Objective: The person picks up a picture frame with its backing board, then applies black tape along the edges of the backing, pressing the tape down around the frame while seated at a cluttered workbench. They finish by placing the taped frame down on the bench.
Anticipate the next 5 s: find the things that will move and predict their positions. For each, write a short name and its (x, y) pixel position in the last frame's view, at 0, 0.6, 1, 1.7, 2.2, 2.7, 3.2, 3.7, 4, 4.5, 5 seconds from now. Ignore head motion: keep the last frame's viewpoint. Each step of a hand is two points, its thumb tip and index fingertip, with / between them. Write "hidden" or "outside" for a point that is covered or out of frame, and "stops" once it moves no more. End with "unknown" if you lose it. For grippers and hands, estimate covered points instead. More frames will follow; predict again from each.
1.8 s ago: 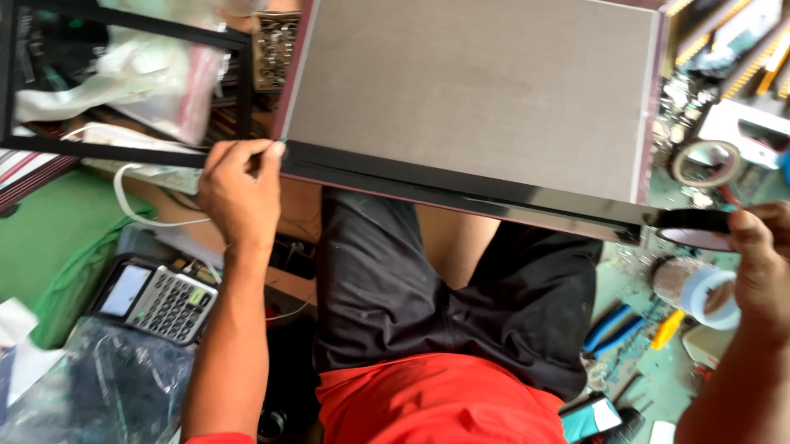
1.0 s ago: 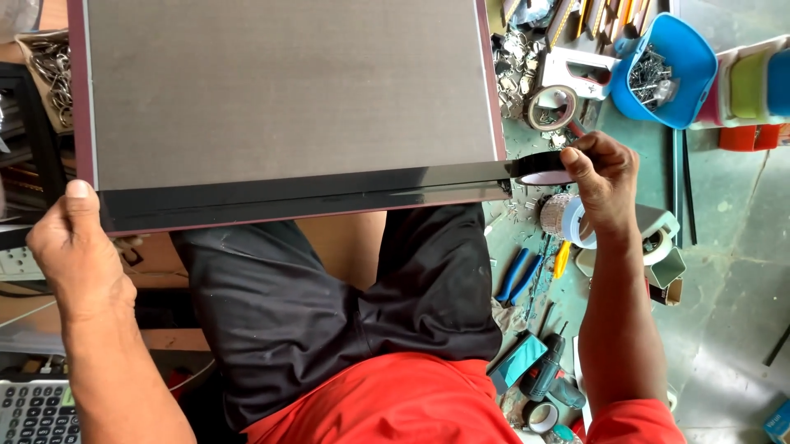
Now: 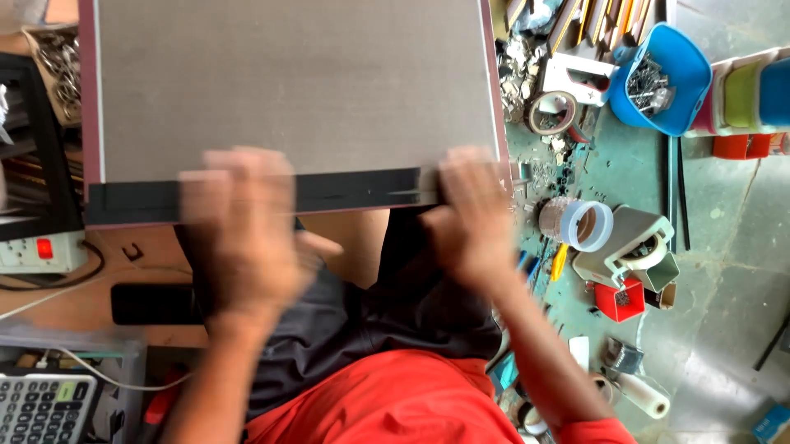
maroon picture frame with grey backing board: (294, 89) (301, 95) (312, 91) (311, 99) (306, 81) (295, 94) (279, 74) stops
black tape roll: (518, 173) (518, 173) (518, 173) (518, 173) (518, 173) (518, 173) (518, 173) (523, 163) (552, 162) (548, 162) (554, 159)
white utility knife: hidden hidden hidden hidden hidden hidden (493, 225) (500, 227) (509, 233) (506, 195) (514, 194)
left hand: (339, 226)/(271, 155) (274, 236)/(191, 175) (224, 221)/(105, 197) (108, 236)/(99, 210) (118, 201)/(115, 196) (106, 225)/(96, 198) (497, 84)/(517, 42) (546, 181)/(521, 150) (549, 169)/(538, 171) (548, 166)/(552, 151) (553, 161)/(555, 157)
right hand: (432, 213)/(448, 164) (449, 220)/(494, 163) (466, 199)/(482, 186) (266, 273)/(259, 199) (319, 228)/(300, 164) (484, 207)/(507, 188) (477, 243)/(482, 251) (485, 235)/(492, 246) (513, 232)/(503, 228) (529, 182)/(515, 177) (523, 153)/(512, 139)

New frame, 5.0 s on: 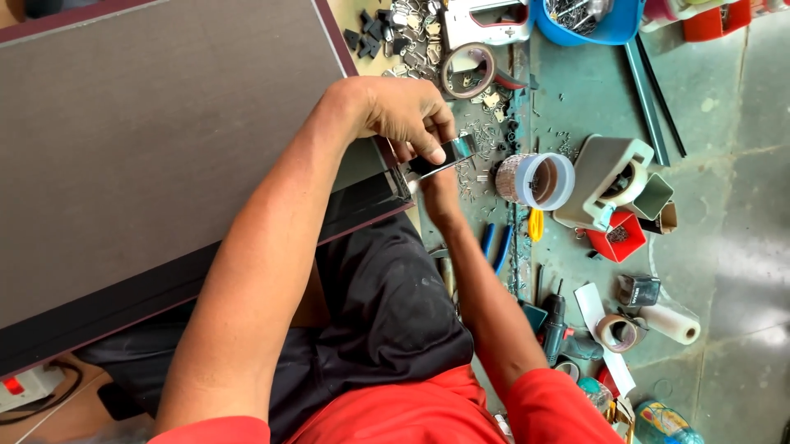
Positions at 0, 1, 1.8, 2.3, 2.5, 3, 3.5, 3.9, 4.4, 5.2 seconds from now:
maroon picture frame with grey backing board: (160, 160) (160, 160) (160, 156) (146, 204) (161, 222) (231, 165) (117, 210) stops
black tape roll: (449, 153) (452, 152) (461, 74) (400, 240) (261, 291) (153, 190) (257, 325) (281, 316) (444, 225) (438, 220)
white utility knife: (442, 191) (438, 203) (449, 240) (454, 257) (456, 264) stops
left hand: (441, 160)/(450, 151) (441, 159)/(456, 144) (451, 109)/(458, 86) (384, 275)/(385, 250) (260, 324)/(258, 309) (169, 223)/(159, 205) (283, 367)/(268, 359) (265, 350)/(245, 295) (99, 341)/(94, 345) (131, 325)/(113, 331)
right hand: (435, 147)/(424, 133) (437, 228)/(433, 207) (387, 216)/(413, 167) (396, 295)/(421, 297) (390, 171)/(404, 172) (340, 169)/(366, 145) (292, 382)/(252, 339) (287, 356)/(306, 333) (421, 244)/(422, 214) (414, 232)/(419, 212)

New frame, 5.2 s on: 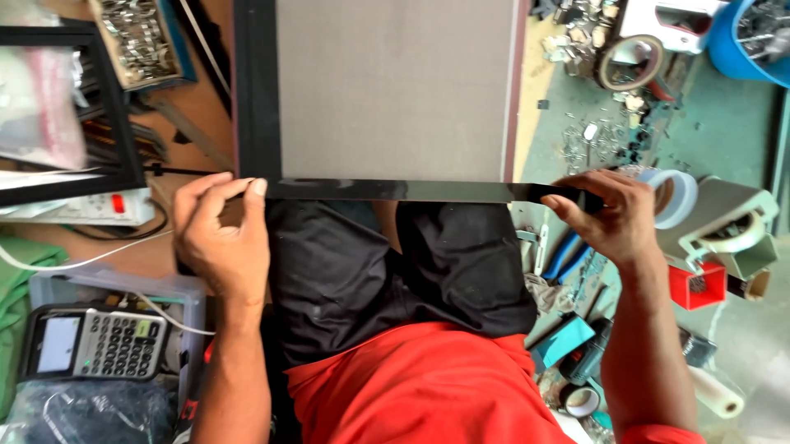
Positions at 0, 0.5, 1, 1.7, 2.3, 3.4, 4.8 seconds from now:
maroon picture frame with grey backing board: (377, 74) (381, 75) (375, 81) (373, 72) (375, 77) (392, 67) (392, 67)
black tape roll: (580, 197) (568, 194) (548, 187) (530, 165) (530, 165) (537, 162) (598, 172)
white utility knife: (541, 250) (541, 250) (541, 250) (541, 250) (541, 250) (567, 231) (556, 227)
left hand: (260, 184)/(246, 183) (260, 188)/(247, 188) (256, 182)/(236, 177) (227, 171)/(259, 177) (248, 169)/(265, 183) (570, 156)/(544, 131) (583, 181)/(587, 176)
right hand: (547, 201)/(559, 183) (536, 198)/(548, 183) (530, 187)/(538, 179) (309, 251)/(307, 175) (433, 230)/(491, 170) (557, 244)/(565, 247) (552, 249)/(556, 237)

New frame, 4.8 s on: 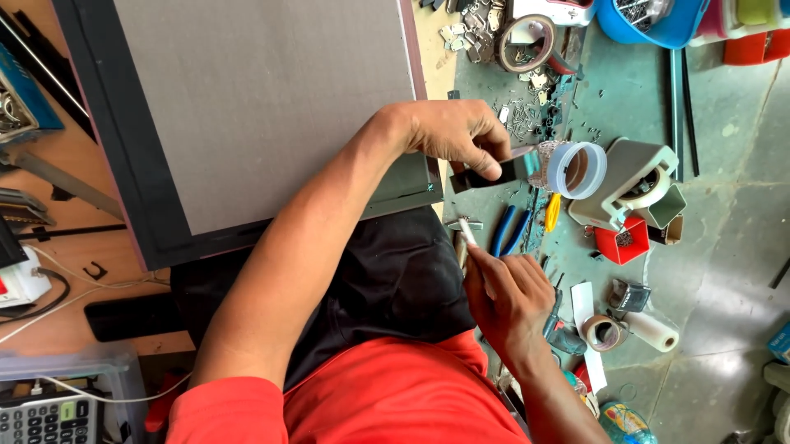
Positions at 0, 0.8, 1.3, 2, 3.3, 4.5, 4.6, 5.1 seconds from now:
maroon picture frame with grey backing board: (253, 105) (253, 105) (253, 105) (253, 105) (248, 106) (250, 99) (245, 97) (235, 103)
black tape roll: (512, 166) (367, 98) (405, 243) (501, 177) (476, 167) (449, 177) stops
white utility knife: (469, 237) (463, 195) (468, 189) stops
left hand: (494, 181)/(501, 174) (353, 142)/(369, 128) (384, 294)/(381, 252) (160, 231)/(145, 243) (160, 223)/(136, 227) (119, 215)/(164, 234) (122, 215)/(167, 225) (130, 221)/(163, 198)
right hand: (472, 257)/(471, 247) (436, 213)/(446, 208) (384, 292)/(418, 266) (504, 195)/(519, 164) (458, 175)/(489, 167) (340, 248)/(383, 167) (305, 270)/(338, 179) (155, 302)/(137, 211)

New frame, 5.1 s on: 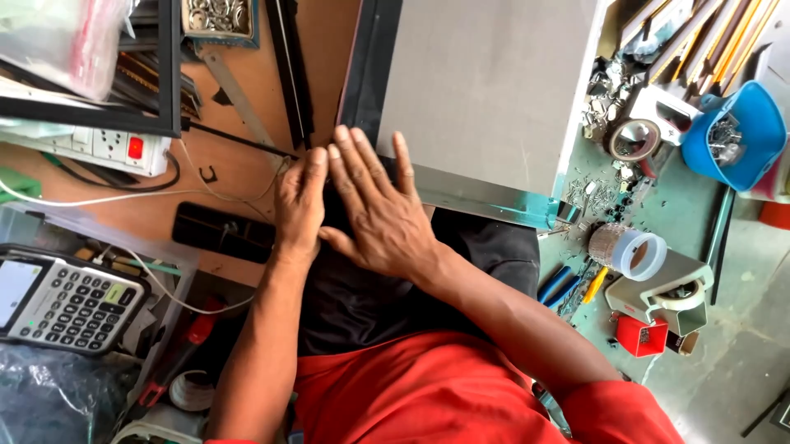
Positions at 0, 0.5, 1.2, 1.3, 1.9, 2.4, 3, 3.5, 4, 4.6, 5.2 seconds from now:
maroon picture frame with grey backing board: (469, 92) (473, 92) (468, 100) (462, 99) (527, 88) (527, 88) (527, 88) (527, 88) (515, 83) (509, 84) (446, 105)
black tape roll: (565, 213) (565, 213) (565, 213) (565, 213) (565, 213) (567, 225) (591, 229) (608, 218) (591, 71) (476, 85) (413, 88)
white utility knife: (549, 233) (549, 233) (549, 233) (549, 233) (549, 229) (594, 288) (595, 243) (590, 252) (568, 251) hidden hidden
left hand: (316, 153)/(337, 144) (343, 164)/(338, 142) (334, 164)/(323, 148) (332, 165)/(318, 150) (537, 158)/(558, 134) (562, 230)/(553, 227) (585, 231)/(580, 230) (580, 228)/(583, 225) (580, 117)/(575, 106) (473, 131)/(472, 116) (415, 160)/(410, 134)
right hand: (314, 232)/(333, 147) (427, 261)/(467, 191) (524, 273)/(549, 244) (559, 274)/(586, 250) (537, 229)/(537, 241) (597, 307)/(600, 286) (577, 277)/(595, 251) (572, 284)/(582, 256) (531, 232)/(558, 225) (568, 139)/(556, 143) (471, 194)/(444, 186)

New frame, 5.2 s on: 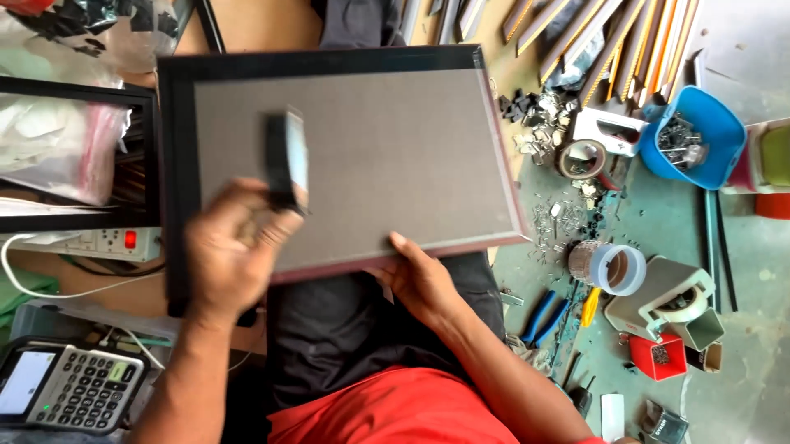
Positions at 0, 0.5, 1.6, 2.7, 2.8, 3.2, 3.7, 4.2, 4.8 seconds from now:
maroon picture frame with grey backing board: (339, 166) (337, 134) (337, 134) (337, 134) (337, 134) (331, 131) (335, 130) (320, 136) (320, 138)
black tape roll: (286, 160) (399, 257) (599, 179) (574, 198) (566, 200) (559, 203) (519, 215) (498, 215) (464, 215)
left hand: (297, 214)/(290, 195) (398, 305)/(401, 281) (169, 249)/(164, 248) (206, 246)/(192, 253) (204, 248)/(190, 252) (198, 253)/(186, 253) (206, 234)/(186, 210) (199, 230)/(180, 212) (170, 236)/(181, 220)
right hand: (397, 236)/(377, 233) (407, 292)/(432, 239) (614, 164)/(621, 176) (591, 181)/(590, 181) (581, 183)/(582, 189) (567, 186)/(577, 205) (533, 196)/(534, 212) (467, 240)/(506, 198) (316, 291)/(332, 216)

